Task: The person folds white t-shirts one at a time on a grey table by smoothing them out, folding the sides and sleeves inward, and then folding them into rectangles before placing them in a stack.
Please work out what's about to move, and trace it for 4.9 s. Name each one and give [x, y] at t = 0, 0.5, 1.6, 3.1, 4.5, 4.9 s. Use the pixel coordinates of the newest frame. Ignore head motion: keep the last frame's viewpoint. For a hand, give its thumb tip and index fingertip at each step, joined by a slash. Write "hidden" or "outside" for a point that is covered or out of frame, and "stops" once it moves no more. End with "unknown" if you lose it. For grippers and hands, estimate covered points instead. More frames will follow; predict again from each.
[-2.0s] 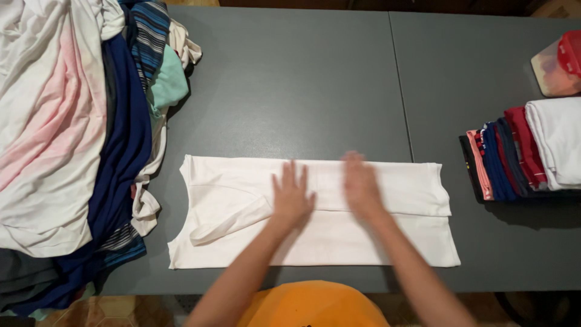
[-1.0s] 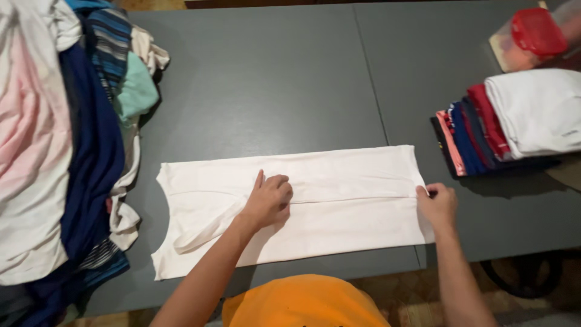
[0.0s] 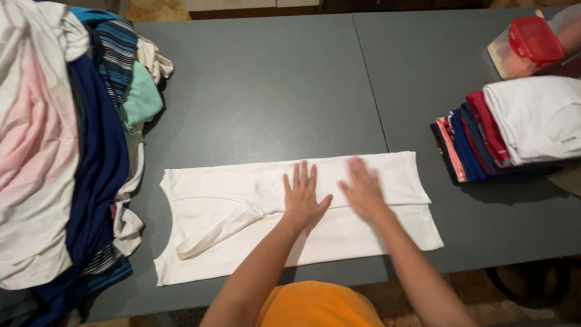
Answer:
white t-shirt with colorful print: [298, 214] [303, 211] [297, 220] [290, 211] [314, 210] [291, 218]
left hand: [330, 197]/[313, 165] [199, 182]/[171, 164] [181, 209]/[165, 196] [312, 213]/[295, 183] [348, 232]/[341, 200] [263, 205]/[278, 203]
right hand: [342, 182]/[350, 160] [347, 172]/[350, 152] [247, 208]/[254, 187] [411, 200]/[424, 196] [405, 164]/[378, 158] [271, 204]/[277, 176]

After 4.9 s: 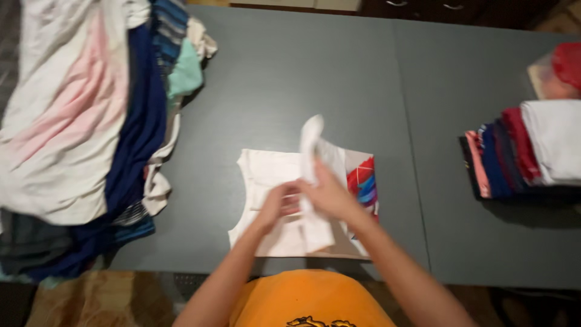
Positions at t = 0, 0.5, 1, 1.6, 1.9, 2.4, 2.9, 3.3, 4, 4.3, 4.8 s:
white t-shirt with colorful print: [310, 200] [304, 203] [305, 204] [305, 206] [305, 204] [306, 200] [309, 204] [309, 206] [282, 199] [279, 206] [277, 201]
left hand: [285, 186]/[298, 188] [266, 198]/[256, 175] [263, 187]/[261, 170] [310, 188]/[287, 160] [319, 183]/[302, 157] [313, 215]/[303, 187] [304, 199]/[300, 180] [306, 149]/[303, 141] [270, 205]/[289, 209] [245, 190]/[264, 193] [246, 187]/[251, 186]
right hand: [297, 180]/[306, 157] [328, 186]/[331, 166] [355, 165]/[361, 153] [361, 161]/[361, 143] [330, 181]/[342, 158] [321, 207]/[335, 181] [367, 197]/[377, 188] [354, 197]/[351, 180] [290, 181]/[303, 151] [251, 199]/[262, 169] [281, 203]/[284, 176]

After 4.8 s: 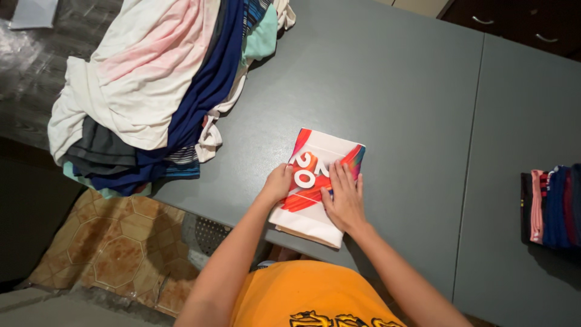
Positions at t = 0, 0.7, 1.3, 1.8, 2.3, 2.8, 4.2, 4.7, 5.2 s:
white t-shirt with colorful print: [318, 187] [318, 191] [378, 179] [401, 219] [406, 216] [414, 220] outside outside outside
left hand: [291, 166]/[294, 167] [328, 242]/[313, 187] [334, 206]/[319, 174] [359, 204]/[361, 180] [385, 207]/[393, 183] [386, 195]/[376, 188] outside outside outside
right hand: [324, 190]/[333, 165] [336, 180]/[350, 159] [393, 171]/[397, 163] [364, 243]/[368, 235] [402, 252]/[433, 245] [442, 259]/[445, 259] outside outside outside

